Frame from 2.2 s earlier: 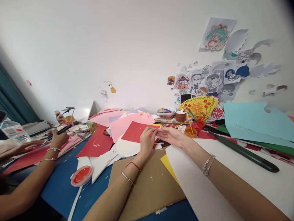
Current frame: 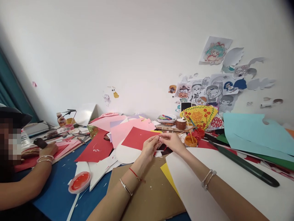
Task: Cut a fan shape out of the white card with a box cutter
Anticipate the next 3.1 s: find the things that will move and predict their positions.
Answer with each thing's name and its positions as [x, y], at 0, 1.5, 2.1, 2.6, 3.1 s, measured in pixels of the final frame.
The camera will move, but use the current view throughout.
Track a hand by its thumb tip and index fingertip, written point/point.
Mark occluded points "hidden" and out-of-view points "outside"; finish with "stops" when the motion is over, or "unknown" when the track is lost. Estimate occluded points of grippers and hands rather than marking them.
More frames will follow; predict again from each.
wooden paintbrush with red tip: [184, 132] [183, 131] [183, 130] [190, 124] [189, 121]
left hand: [161, 136]/[160, 137] [164, 148]/[162, 153] [160, 144]/[161, 142] [158, 145]/[160, 140] [158, 144]/[161, 143]
right hand: [160, 140]/[159, 136] [190, 139]/[185, 133] [178, 133]/[176, 133] [186, 127]/[185, 128] [182, 124]/[183, 126]

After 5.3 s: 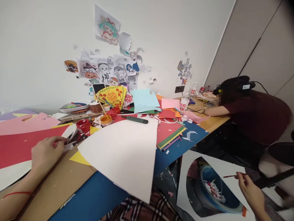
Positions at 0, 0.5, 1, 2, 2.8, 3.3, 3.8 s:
wooden paintbrush with yellow tip: [102, 106] [102, 106] [102, 106] [95, 110] [245, 126] hidden hidden
left hand: [62, 140]/[64, 141] [63, 141]/[67, 141] [60, 145]/[67, 144] [56, 146]/[65, 145] [64, 143]/[68, 142] unknown

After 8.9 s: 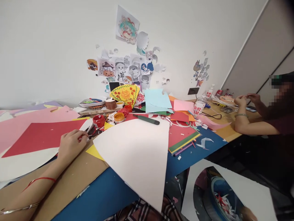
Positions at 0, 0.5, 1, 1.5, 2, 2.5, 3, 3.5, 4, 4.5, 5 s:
red paint jar: [99, 121] [99, 121] [99, 121] [99, 124] [86, 128] [81, 132] [82, 133] [88, 133] stops
crumpled white tissue: [111, 117] [111, 117] [111, 117] [110, 121] [106, 120] [106, 121] [105, 121] [105, 121] [105, 122] [105, 123] [106, 125]
left hand: [84, 135]/[87, 137] [80, 136]/[84, 136] [81, 134]/[79, 127] [100, 129]/[92, 116] [91, 131]/[76, 121] [87, 135]/[71, 126] [86, 137]/[73, 126] [87, 139]/[80, 126] [87, 139]/[83, 127] stops

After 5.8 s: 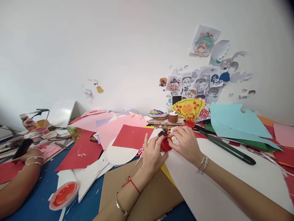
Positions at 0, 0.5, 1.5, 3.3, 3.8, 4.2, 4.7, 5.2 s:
red paint jar: [166, 144] [166, 144] [142, 137] [140, 138] [143, 137] [145, 137] [148, 137] [150, 138]
white jar lid with red paint inside: hidden hidden hidden hidden [63, 199] [127, 167] [165, 172] [166, 171]
clear plastic dish with orange-red paint: [64, 195] [64, 195] [64, 195] hidden [58, 197] [123, 163] [172, 162] [185, 156]
crumpled white tissue: [174, 138] [174, 138] hidden [174, 131] stops
left hand: [164, 149]/[164, 136] [164, 149]/[164, 136] [148, 139]/[137, 131] [146, 140]/[136, 133] [148, 139]/[138, 132] unknown
right hand: [170, 137]/[171, 138] [170, 137]/[171, 138] [161, 128]/[164, 130] unknown

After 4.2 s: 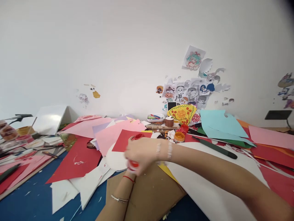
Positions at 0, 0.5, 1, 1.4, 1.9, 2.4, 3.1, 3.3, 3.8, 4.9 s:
red paint jar: [146, 141] [149, 140] [151, 141] [151, 141] [151, 141] [159, 143] [162, 149] [163, 153] [166, 157] [162, 156]
white jar lid with red paint inside: [133, 169] [167, 172] [168, 172] [168, 172] [168, 172] [176, 134] [166, 141] [168, 146] [172, 151] [168, 152]
clear plastic dish with orange-red paint: [134, 163] [173, 161] [184, 156] [191, 145] hidden hidden [197, 147] stops
right hand: [136, 172]/[136, 163] [170, 177]/[162, 156] [188, 168]/[174, 154] [192, 151]/[182, 143] [181, 163]/[170, 148] [175, 144]/[169, 134] [171, 142]/[175, 142] [169, 151]/[163, 139] [176, 161]/[167, 146] [170, 154]/[164, 143]

